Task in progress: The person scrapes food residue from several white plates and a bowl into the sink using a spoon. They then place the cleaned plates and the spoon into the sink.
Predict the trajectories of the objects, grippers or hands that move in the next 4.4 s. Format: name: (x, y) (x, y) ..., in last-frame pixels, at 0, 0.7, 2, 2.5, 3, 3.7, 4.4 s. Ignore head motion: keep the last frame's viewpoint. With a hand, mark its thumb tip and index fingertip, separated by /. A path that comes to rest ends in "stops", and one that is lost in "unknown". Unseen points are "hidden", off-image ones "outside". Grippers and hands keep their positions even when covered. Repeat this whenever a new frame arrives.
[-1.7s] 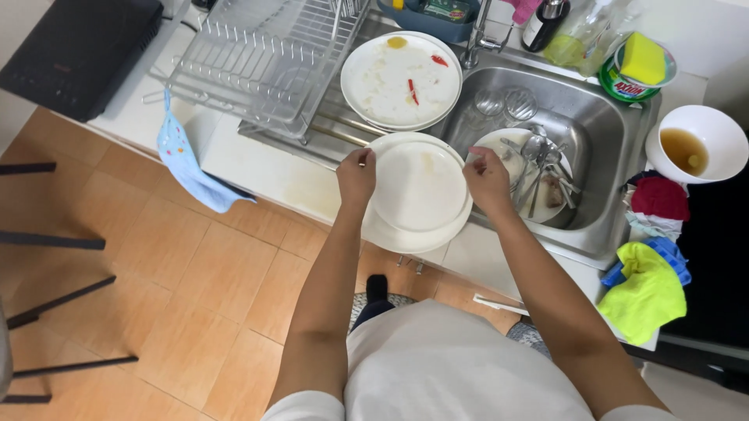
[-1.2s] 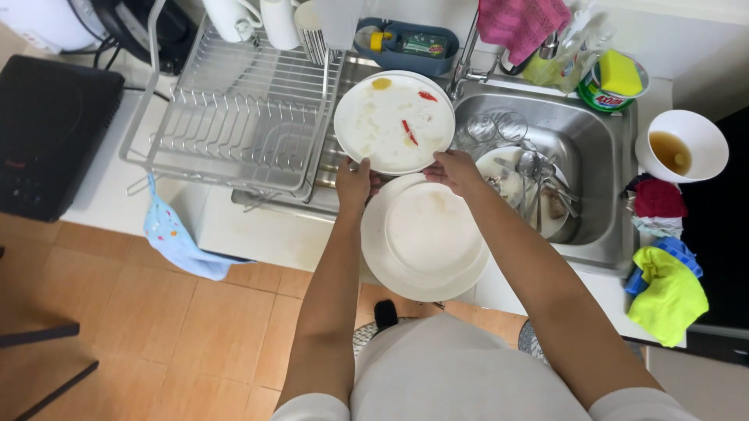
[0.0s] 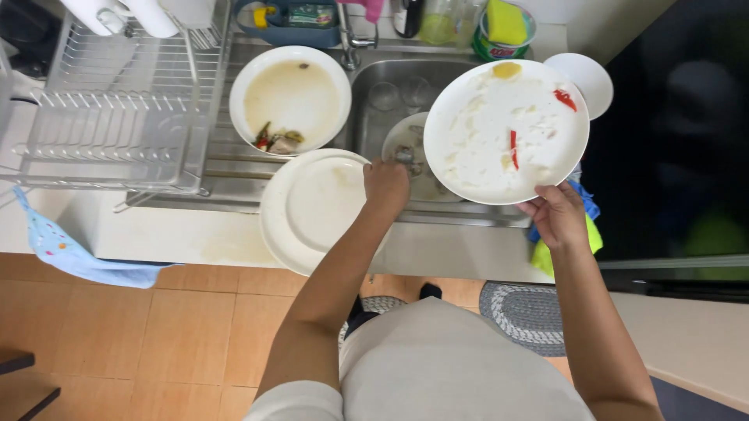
large white plate with red chili scraps: (506, 131) (518, 133) (482, 136) (480, 143) (477, 147) (477, 151) (474, 143)
metal spoon: hidden (406, 144) (427, 170) (408, 148) (411, 148) (399, 151) (402, 155)
left hand: (402, 176)/(401, 178) (389, 162)/(391, 153) (393, 175)/(401, 170) (387, 159)/(389, 153) (390, 161)/(393, 155) (382, 157)/(387, 150) (385, 167)/(390, 163)
right hand: (541, 187)/(537, 172) (555, 179)/(550, 165) (520, 172)/(513, 162) (520, 176)/(513, 166) (520, 175)/(513, 165) (523, 174)/(515, 168) (513, 166)/(508, 157)

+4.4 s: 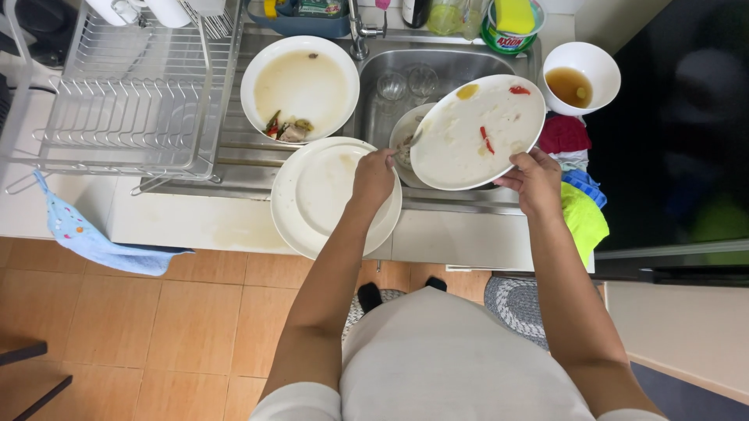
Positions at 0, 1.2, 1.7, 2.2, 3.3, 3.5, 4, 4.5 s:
metal spoon: (406, 145) (417, 149) (417, 135) (434, 136) (441, 142) (417, 136) (423, 135) (435, 137)
left hand: (389, 157)/(394, 153) (398, 160)/(406, 153) (401, 156)/(407, 144) (411, 155)/(420, 143) (418, 161)/(425, 152) (402, 157)/(408, 147) (405, 160)/(413, 143) (413, 160)/(421, 146)
right hand: (516, 155)/(511, 147) (517, 150)/(513, 141) (517, 153)/(513, 144) (517, 152)/(511, 144) (530, 150)/(520, 143) (529, 148)/(520, 142) (523, 149)/(515, 141) (522, 158)/(515, 152)

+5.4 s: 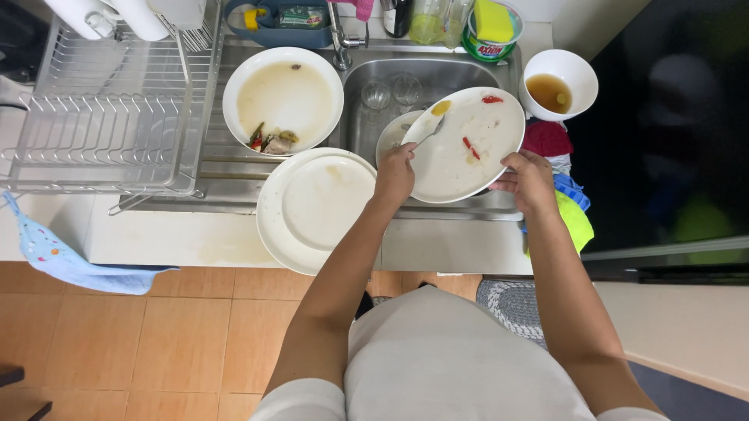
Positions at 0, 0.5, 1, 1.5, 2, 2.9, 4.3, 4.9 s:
large white plate with red chili scraps: (462, 145) (462, 142) (466, 142) (465, 141) (466, 139) (471, 146) (447, 131) (462, 133)
metal spoon: (428, 136) (438, 124) (407, 142) (404, 148) (399, 149) (411, 151) (462, 155) (491, 147)
left hand: (407, 159)/(415, 144) (417, 152)/(426, 134) (396, 165)/(399, 150) (400, 167)/(399, 153) (390, 183)/(391, 157) (398, 181)/(405, 156) (413, 170)/(427, 159) (452, 163)/(460, 155)

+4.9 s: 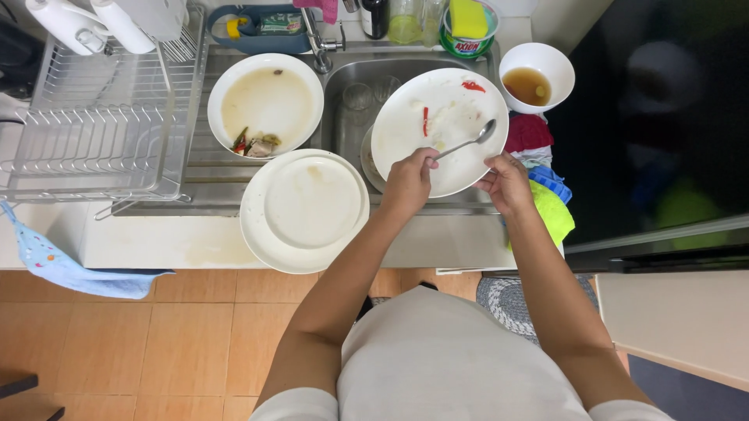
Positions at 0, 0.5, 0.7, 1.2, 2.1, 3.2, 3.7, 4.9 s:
metal spoon: (465, 144) (460, 139) (425, 122) (426, 116) (425, 113) (414, 95) (410, 104) (431, 119)
left hand: (427, 162)/(435, 153) (426, 159)/(435, 149) (400, 146)/(405, 135) (404, 143)/(410, 126) (403, 143)/(410, 123) (399, 120)/(399, 113) (390, 125)/(392, 117) (405, 147)/(414, 129)

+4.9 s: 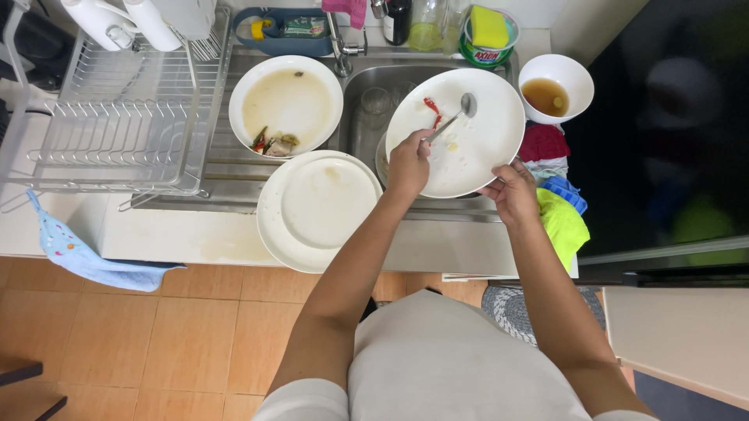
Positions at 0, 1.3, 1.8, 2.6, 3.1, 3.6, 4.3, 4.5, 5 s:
metal spoon: (448, 123) (443, 128) (430, 134) (436, 149) (429, 136) (443, 157) (418, 146) (433, 172) (419, 139)
left hand: (421, 150)/(431, 132) (414, 154)/(421, 142) (402, 160)/(408, 148) (404, 170)/(411, 161) (399, 157)/(406, 148) (407, 173)/(415, 169) (382, 160)/(391, 156) (392, 174)/(401, 172) (381, 149)/(391, 145)

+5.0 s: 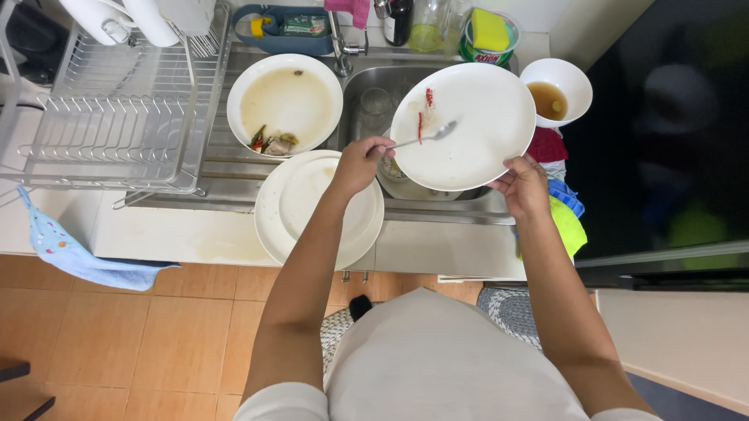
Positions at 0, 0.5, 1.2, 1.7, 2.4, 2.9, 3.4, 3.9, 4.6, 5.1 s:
large white plate with red chili scraps: (462, 126) (465, 129) (470, 123) (467, 121) (467, 118) (463, 129) (471, 139) stops
metal spoon: (421, 139) (416, 124) (441, 169) (439, 173) (423, 163) (416, 153) (416, 150) (404, 147) (439, 137) (408, 144)
left hand: (383, 148)/(392, 144) (383, 135)/(391, 132) (400, 168)/(411, 167) (397, 172)/(407, 171) (381, 163)/(390, 162) (377, 155)/(387, 156) (389, 158)/(397, 155) (391, 167)/(396, 154) (421, 165)/(427, 147) (404, 172)/(405, 156)

